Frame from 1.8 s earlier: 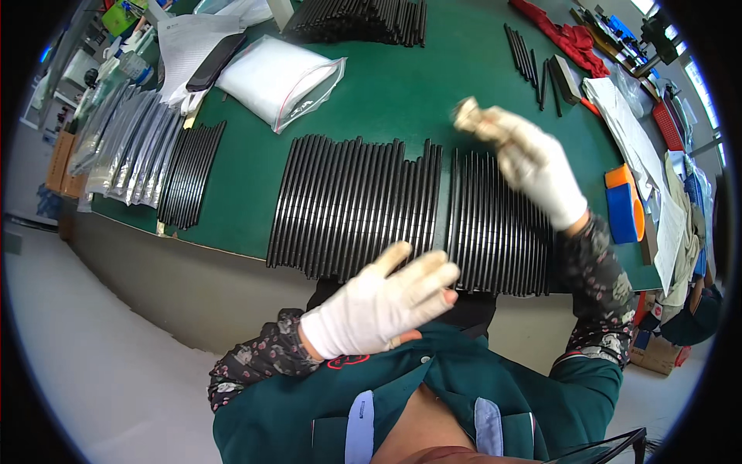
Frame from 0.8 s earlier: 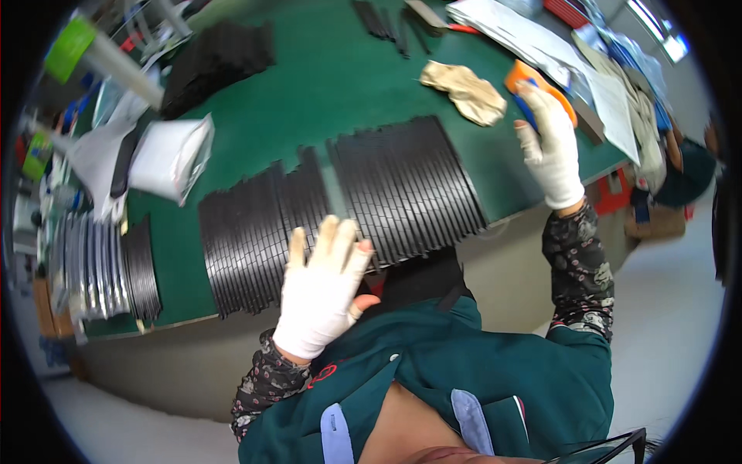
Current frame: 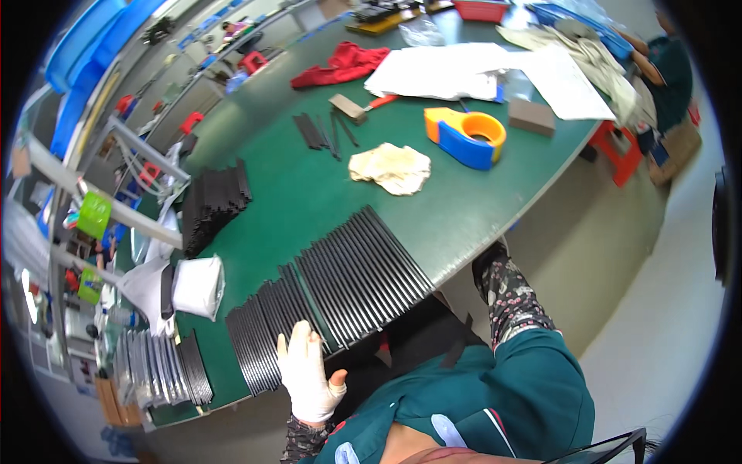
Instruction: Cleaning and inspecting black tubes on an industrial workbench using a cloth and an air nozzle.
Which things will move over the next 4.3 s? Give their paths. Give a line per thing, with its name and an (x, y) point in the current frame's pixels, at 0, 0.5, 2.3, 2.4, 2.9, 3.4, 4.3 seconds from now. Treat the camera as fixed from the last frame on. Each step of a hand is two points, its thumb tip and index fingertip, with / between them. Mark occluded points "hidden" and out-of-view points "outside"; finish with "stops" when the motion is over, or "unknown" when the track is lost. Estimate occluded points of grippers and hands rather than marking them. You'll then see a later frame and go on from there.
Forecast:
orange air blow gun: hidden hidden (526, 282) (525, 279) (530, 263) (509, 320) (534, 267)
row of black tubes: (325, 296) (325, 296) (347, 300) stops
left hand: (349, 372)/(310, 331) (356, 367)/(320, 330) (367, 245)/(373, 212) (368, 245)/(375, 212) (369, 243)/(376, 211) (373, 240)/(376, 211) (395, 245)/(399, 201)
right hand: (460, 215)/(457, 210) (501, 219)/(491, 212) (526, 314)/(536, 299) (523, 313)/(535, 298) (525, 298)/(536, 286) (507, 346)/(520, 328) (524, 310)/(531, 299)

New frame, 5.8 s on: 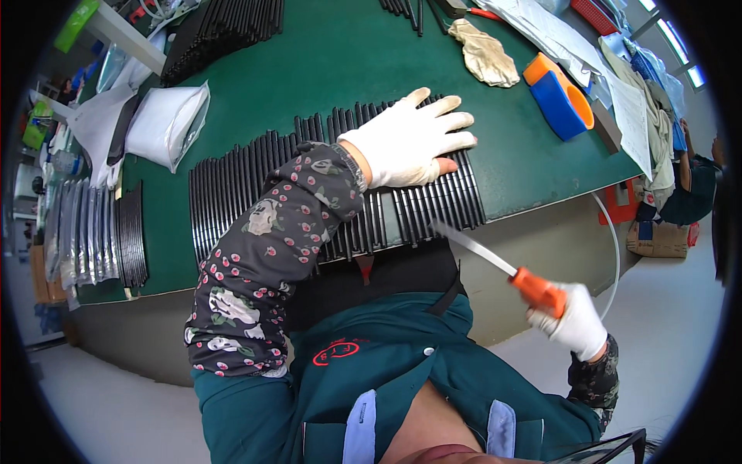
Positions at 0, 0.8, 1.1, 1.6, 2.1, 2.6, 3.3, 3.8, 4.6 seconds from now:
orange air blow gun: (538, 291) (514, 289) (486, 306) (472, 268) (445, 281) (390, 286) (322, 234) (355, 177) (330, 199)
row of black tubes: (354, 191) (326, 201) (323, 202) (323, 200) (325, 198) (304, 201) (280, 203) (271, 207) (290, 198)
left hand: (450, 167)/(471, 137) (348, 182)/(361, 114) (328, 173)/(348, 122) (337, 170)/(350, 124) (340, 170)/(348, 123) (241, 192)/(239, 146) (225, 168)/(246, 146) (167, 163)/(226, 134) (265, 279)/(210, 212)
right hand: (521, 321)/(532, 310) (499, 324)/(511, 310) (481, 333)/(492, 316) (464, 310)/(477, 291) (446, 312)/(462, 291) (410, 307)/(409, 285) (337, 266)/(351, 244) (360, 221)/(378, 196) (340, 237)/(361, 214)

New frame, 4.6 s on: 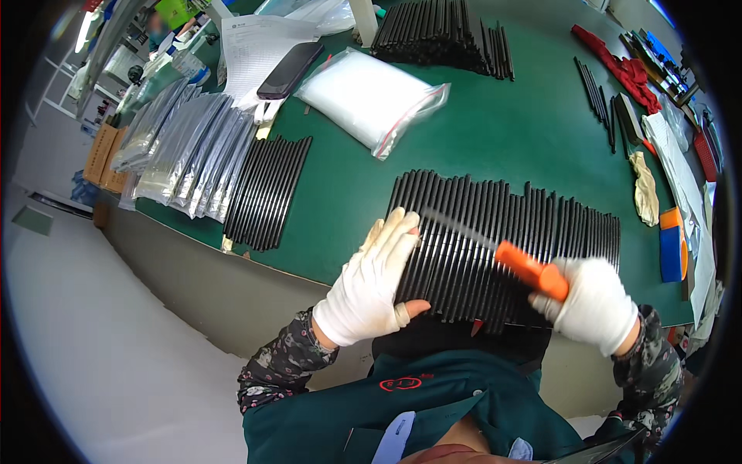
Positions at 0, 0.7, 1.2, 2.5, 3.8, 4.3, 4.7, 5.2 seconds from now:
orange air blow gun: (532, 270) (576, 290) (559, 303) (575, 324) (589, 309) (590, 293) (583, 276) (575, 285)
left hand: (419, 308)/(415, 226) (422, 322)/(453, 254) (434, 325)/(442, 250) (426, 326)/(466, 279) (472, 330)/(511, 305) stops
right hand: (531, 307)/(548, 293) (564, 325)/(576, 310) (554, 336)/(564, 320) (565, 353)/(576, 344) (579, 335)/(590, 329) (579, 325)/(588, 315) (579, 302)/(586, 290) (572, 320)/(582, 305)

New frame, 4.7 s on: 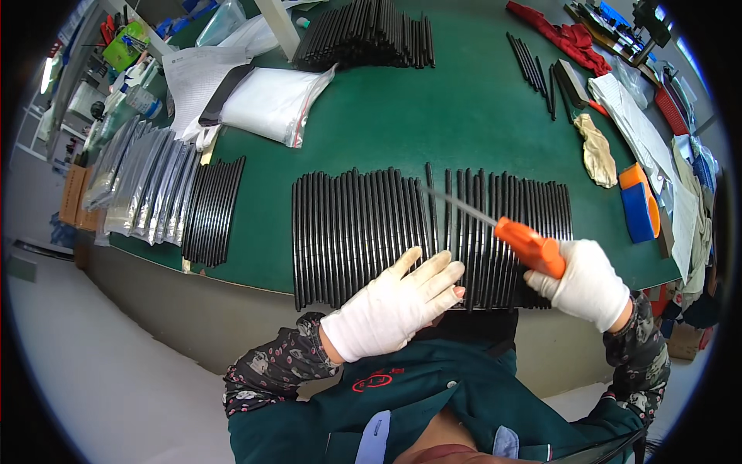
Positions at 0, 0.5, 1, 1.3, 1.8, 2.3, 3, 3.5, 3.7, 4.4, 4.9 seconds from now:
orange air blow gun: (531, 247) (524, 258) (588, 295) (591, 292) (578, 297) (572, 265) (594, 276) (620, 278) (610, 283) (591, 271) (580, 280)
row of black tubes: (429, 238) (430, 236) (440, 236) (442, 238) (442, 235) (436, 236) (441, 237) (446, 235) (440, 235) (429, 234) (429, 234)
left hand: (424, 319)/(457, 288) (425, 318)/(457, 287) (429, 335)/(449, 279) (476, 341)/(510, 284) (470, 337)/(508, 282) (466, 333)/(504, 282) (468, 335)/(508, 284) (537, 312)/(565, 265) (503, 321)/(539, 266) (514, 324)/(554, 291) (514, 324)/(553, 293)
right hand: (529, 276)/(538, 261) (525, 295)/(537, 278) (577, 326)/(582, 318) (578, 324)/(581, 317) (571, 325)/(575, 313) (565, 293)/(575, 283) (581, 307)/(587, 295) (602, 304)/(604, 300) (594, 309)/(596, 302) (583, 297)/(589, 288) (572, 308)/(577, 298)

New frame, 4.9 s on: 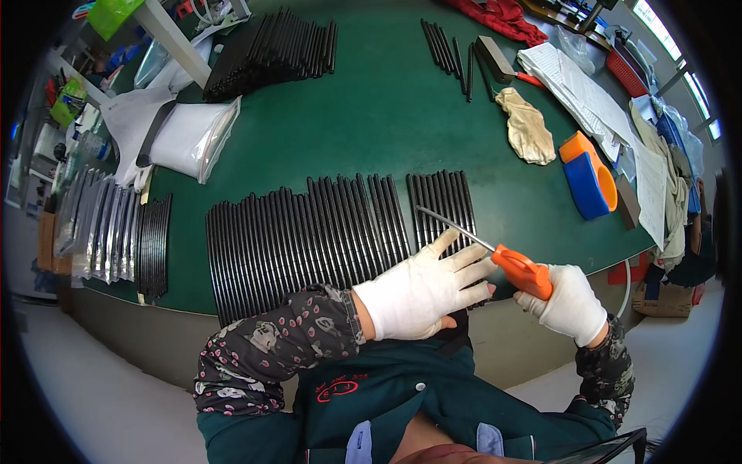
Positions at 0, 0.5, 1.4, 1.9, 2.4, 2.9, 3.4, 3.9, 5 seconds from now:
orange air blow gun: (522, 271) (541, 289) (558, 295) (544, 274) (538, 258) (561, 278) (545, 309) (542, 279) (541, 323)
right hand: (515, 304)/(522, 291) (534, 313)/(541, 301) (546, 322)/(552, 311) (533, 304)/(536, 289) (532, 285)/(538, 271) (545, 308)/(549, 301) (533, 334)/(540, 323) (531, 306)/(537, 293) (524, 353)/(534, 340)

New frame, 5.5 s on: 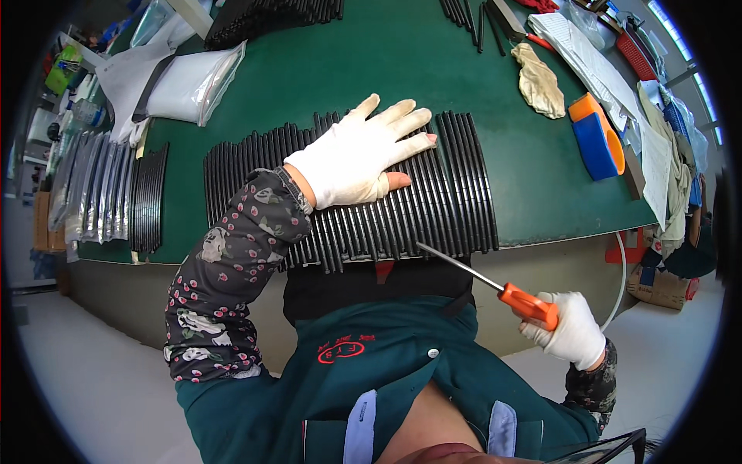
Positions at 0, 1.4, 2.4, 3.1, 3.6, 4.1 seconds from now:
orange air blow gun: (529, 306) (553, 323) (558, 293) (501, 305) (502, 290) (483, 288)
left hand: (411, 186)/(431, 136) (465, 194)/(480, 166) (465, 187)/(482, 165) (349, 169)/(363, 115) (345, 167)/(362, 124) (352, 170)/(367, 125)
right hand: (520, 330)/(532, 317) (541, 343)/(546, 334) (539, 317)/(546, 307) (500, 322)/(509, 311) (489, 323)/(502, 312) (473, 319)/(486, 305)

